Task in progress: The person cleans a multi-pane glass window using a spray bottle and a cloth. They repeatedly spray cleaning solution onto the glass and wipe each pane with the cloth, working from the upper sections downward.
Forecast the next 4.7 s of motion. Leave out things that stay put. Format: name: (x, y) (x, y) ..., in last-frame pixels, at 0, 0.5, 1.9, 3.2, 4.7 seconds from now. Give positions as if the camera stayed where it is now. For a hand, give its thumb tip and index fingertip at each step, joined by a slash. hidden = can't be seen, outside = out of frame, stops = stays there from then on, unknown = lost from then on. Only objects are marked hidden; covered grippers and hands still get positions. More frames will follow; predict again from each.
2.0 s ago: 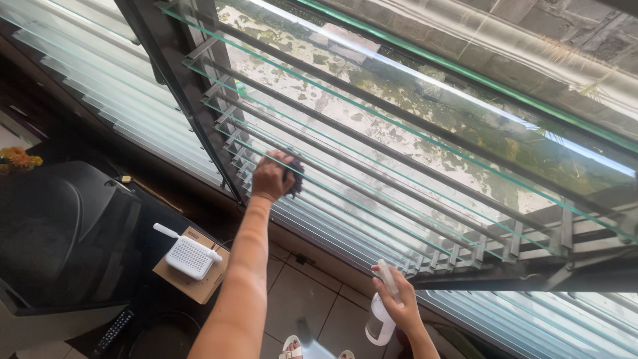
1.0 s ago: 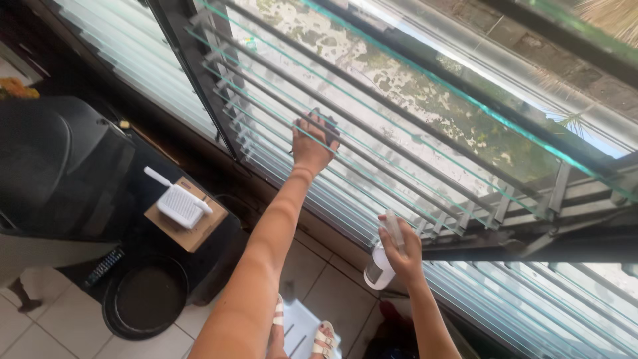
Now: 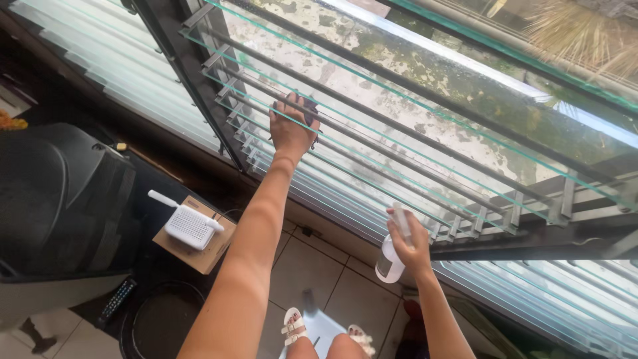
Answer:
dark shaggy cleaning cloth: (301, 116) (282, 98) (255, 151) (293, 124) (264, 115)
clear spray bottle: (393, 250) (372, 234) (317, 204) (353, 219) (331, 211)
left hand: (315, 118)/(299, 99) (297, 88)/(280, 72) (237, 126)/(243, 122) (312, 117)/(308, 121) (272, 107)/(264, 105)
right hand: (389, 221)/(389, 211) (361, 202)/(361, 195) (293, 164)/(295, 166) (340, 183)/(343, 179) (307, 170)/(313, 167)

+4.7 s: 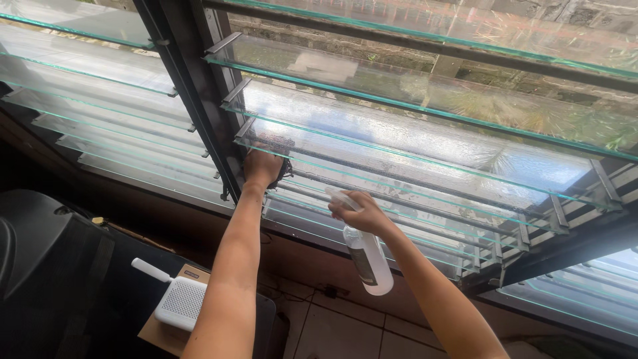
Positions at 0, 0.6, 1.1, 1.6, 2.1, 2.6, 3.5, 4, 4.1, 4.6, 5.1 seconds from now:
dark shaggy cleaning cloth: (273, 159) (285, 165) (354, 185) (404, 201) (329, 175) (323, 170) (456, 217) (449, 221) (443, 215) (429, 213) (461, 230)
clear spray bottle: (366, 250) (399, 264) (445, 283) (465, 280) (458, 277) (477, 297) (511, 322) (503, 310) (497, 308) (485, 310) (511, 333)
left hand: (282, 147)/(272, 149) (302, 156)/(294, 163) (378, 178)/(367, 161) (435, 206)/(429, 187) (347, 169)/(335, 155) (347, 166)/(331, 155) (494, 216)/(490, 201) (481, 242)/(480, 216) (466, 235)/(466, 212) (448, 229)/(447, 210) (502, 251)/(503, 230)
right hand: (331, 206)/(335, 204) (367, 216)/(368, 222) (421, 237)/(418, 234) (447, 234)/(446, 230) (444, 230)/(441, 229) (469, 248)/(465, 247) (510, 271)/(504, 268) (497, 260)/(493, 256) (488, 258)/(484, 254) (478, 258)/(472, 257) (499, 279)/(495, 277)

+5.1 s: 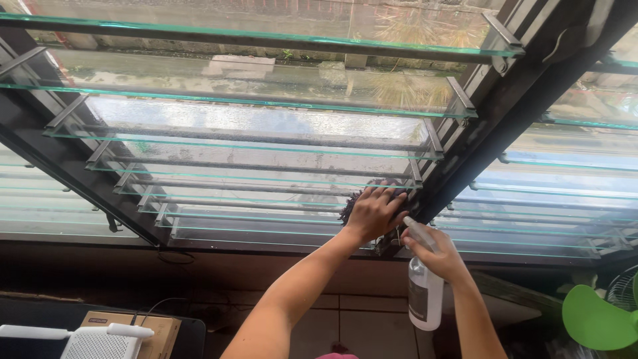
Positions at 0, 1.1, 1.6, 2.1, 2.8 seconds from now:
dark shaggy cleaning cloth: (370, 201) (338, 192) (365, 201) (322, 197) (214, 187)
clear spray bottle: (425, 284) (440, 285) (438, 283) (409, 277) (374, 273)
left hand: (406, 212)/(404, 192) (362, 176)/(354, 168) (401, 203)/(396, 182) (332, 200)/(342, 191) (225, 189)/(230, 181)
right hand: (407, 238)/(405, 237) (414, 227)/(416, 229) (415, 230)/(414, 228) (377, 230)/(379, 227) (343, 227)/(345, 227)

